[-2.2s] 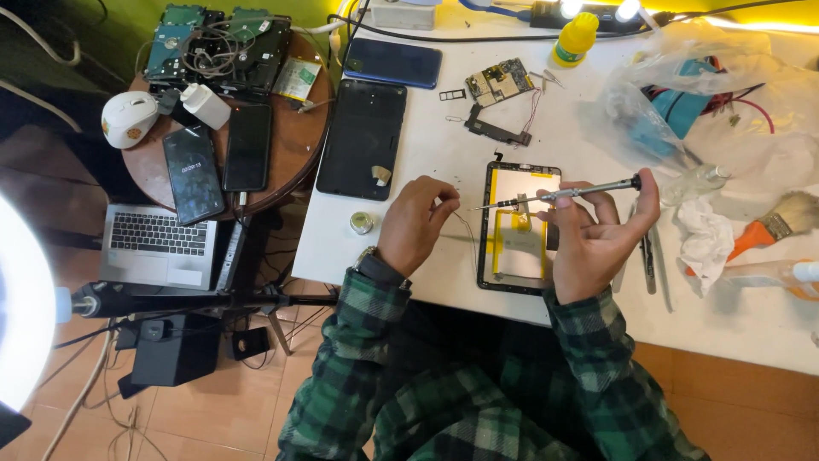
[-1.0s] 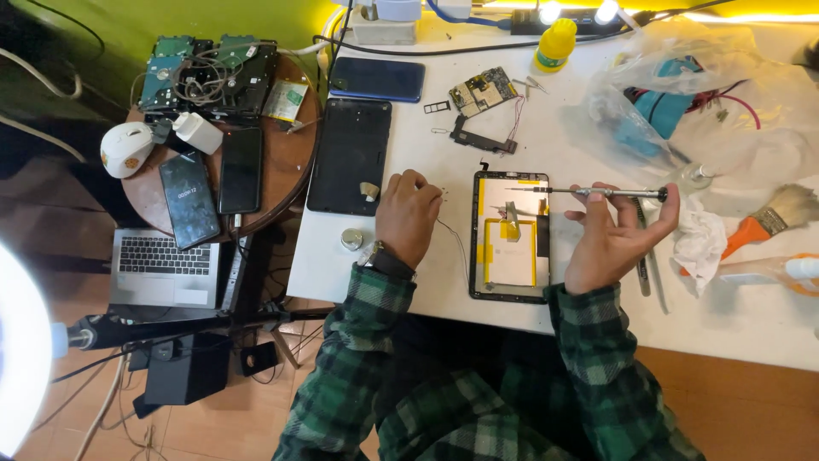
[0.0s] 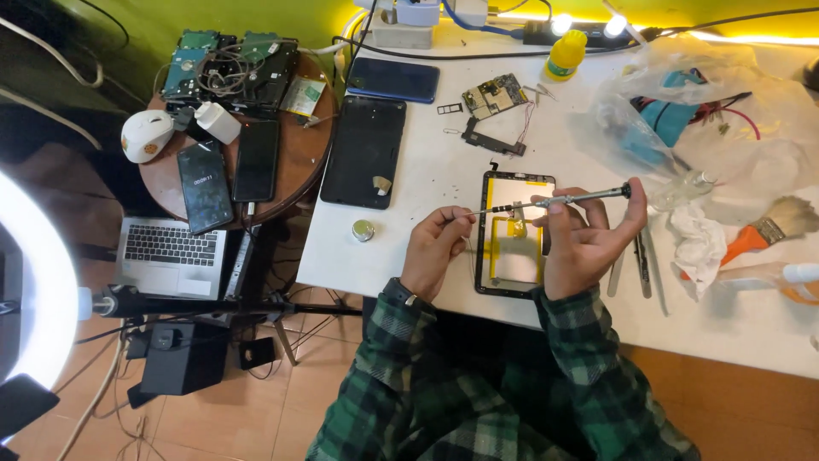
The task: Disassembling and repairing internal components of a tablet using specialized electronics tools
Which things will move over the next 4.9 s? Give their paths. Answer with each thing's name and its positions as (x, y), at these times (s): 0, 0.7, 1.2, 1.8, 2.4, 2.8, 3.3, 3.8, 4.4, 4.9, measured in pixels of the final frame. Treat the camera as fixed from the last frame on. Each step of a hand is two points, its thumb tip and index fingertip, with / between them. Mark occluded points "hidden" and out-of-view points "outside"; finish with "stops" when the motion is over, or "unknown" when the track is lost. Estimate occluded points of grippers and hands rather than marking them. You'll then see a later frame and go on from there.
silver precision screwdriver: (553, 201) (548, 200) (551, 199) (553, 200) (554, 200) (558, 200) (549, 203) (546, 207) (558, 208) (564, 215)
right hand: (556, 203)/(641, 184) (559, 202)/(621, 184) (559, 202)/(623, 184) (559, 201)/(625, 184) (561, 203)/(629, 186) (561, 202)/(640, 184) (554, 203)/(624, 185) (550, 210)/(625, 185) (565, 209)/(649, 185) (573, 216)/(656, 195)

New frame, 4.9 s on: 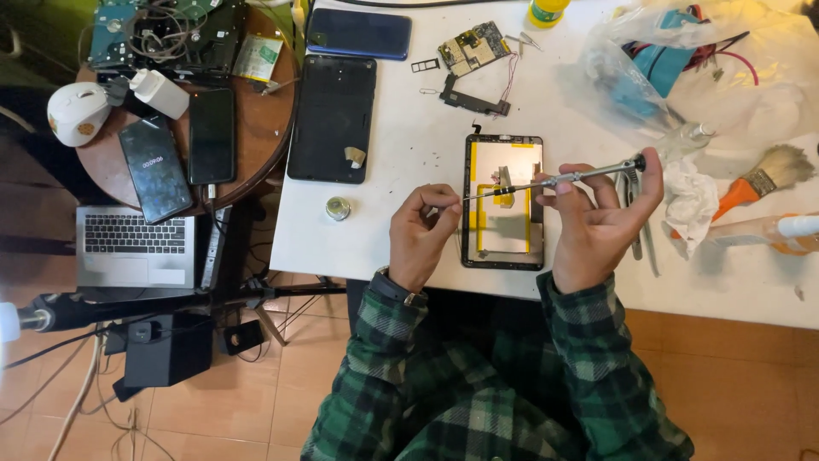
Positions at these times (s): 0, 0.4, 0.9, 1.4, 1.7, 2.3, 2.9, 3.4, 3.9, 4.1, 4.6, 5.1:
silver precision screwdriver: (554, 181) (560, 180) (555, 184) (553, 187) (554, 187) (563, 183) (529, 169) (513, 172) (475, 166) (476, 159) (463, 164) (470, 160)
left hand: (458, 205)/(454, 199) (467, 207)/(452, 198) (475, 211)/(450, 200) (474, 210)/(450, 198) (473, 210)/(449, 199) (477, 213)/(457, 204) (452, 206)/(447, 192) (458, 215)/(459, 192) (460, 217)/(460, 190) (460, 216)/(460, 190) (461, 217)/(462, 210) (462, 219)/(461, 215)
right hand: (564, 182)/(654, 154) (571, 183)/(658, 156) (569, 186)/(647, 161) (566, 188)/(650, 165) (566, 188)/(654, 164) (565, 183)/(661, 153) (530, 179)/(604, 134) (516, 181)/(577, 134) (476, 174)/(488, 126) (469, 171)/(488, 119) (463, 179)/(464, 129) (472, 176)/(475, 125)

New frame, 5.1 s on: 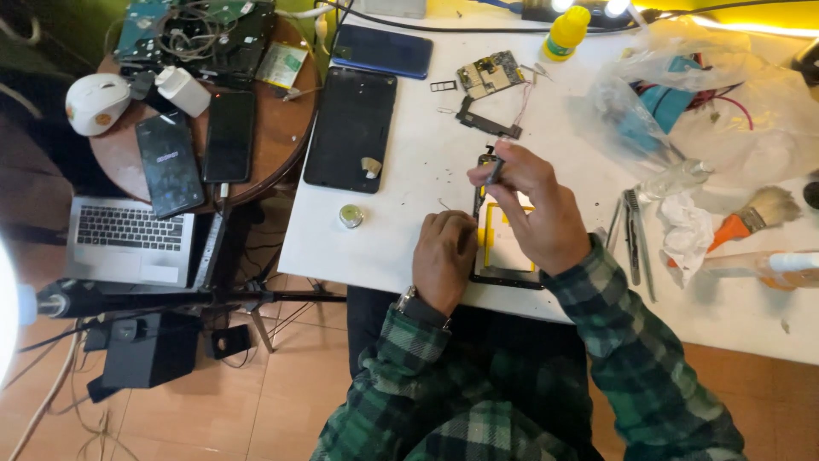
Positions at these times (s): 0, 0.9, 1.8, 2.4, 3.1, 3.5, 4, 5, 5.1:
silver precision screwdriver: (494, 175) (512, 179) (504, 177) (593, 175) (592, 158) stops
black plastic speaker module: (489, 123) (489, 123) (489, 123) (489, 123) (489, 125) (487, 125) (488, 126) (504, 136) (504, 136)
left hand: (474, 233)/(473, 228) (480, 232)/(484, 225) (480, 232)/(483, 227) (485, 231)/(488, 211) (482, 231)/(483, 210) (485, 233)/(486, 216) stops
right hand: (493, 190)/(502, 143) (493, 188)/(523, 149) (492, 192)/(505, 147) (582, 163)/(593, 147) (511, 141)/(508, 122) (513, 137)/(506, 127) (520, 133)/(509, 122) (610, 228)/(605, 218) (610, 261)/(607, 254)

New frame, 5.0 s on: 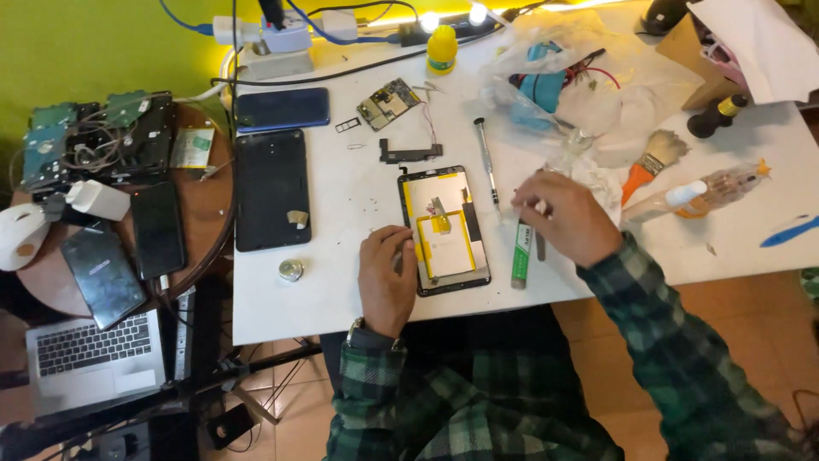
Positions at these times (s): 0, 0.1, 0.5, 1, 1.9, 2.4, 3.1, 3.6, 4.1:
straight silver tweezers: (540, 241) (540, 241) (540, 241) (540, 241) (542, 199) (500, 247) (522, 240) (526, 247) (532, 247)
left hand: (409, 243)/(410, 236) (409, 239)/(411, 232) (504, 218)/(507, 208) (515, 192)/(512, 186) (453, 193)/(466, 186) (439, 196)/(452, 191) (451, 198)/(464, 191) (458, 203)/(469, 195) (461, 204)/(472, 198)
right hand: (522, 210)/(515, 202) (533, 239)/(528, 234) (547, 217)/(548, 210) (556, 214)/(563, 201) (544, 202)/(546, 188) (509, 246)/(493, 224) (504, 238)/(502, 210) (509, 240)/(506, 214) (513, 239)/(508, 218)

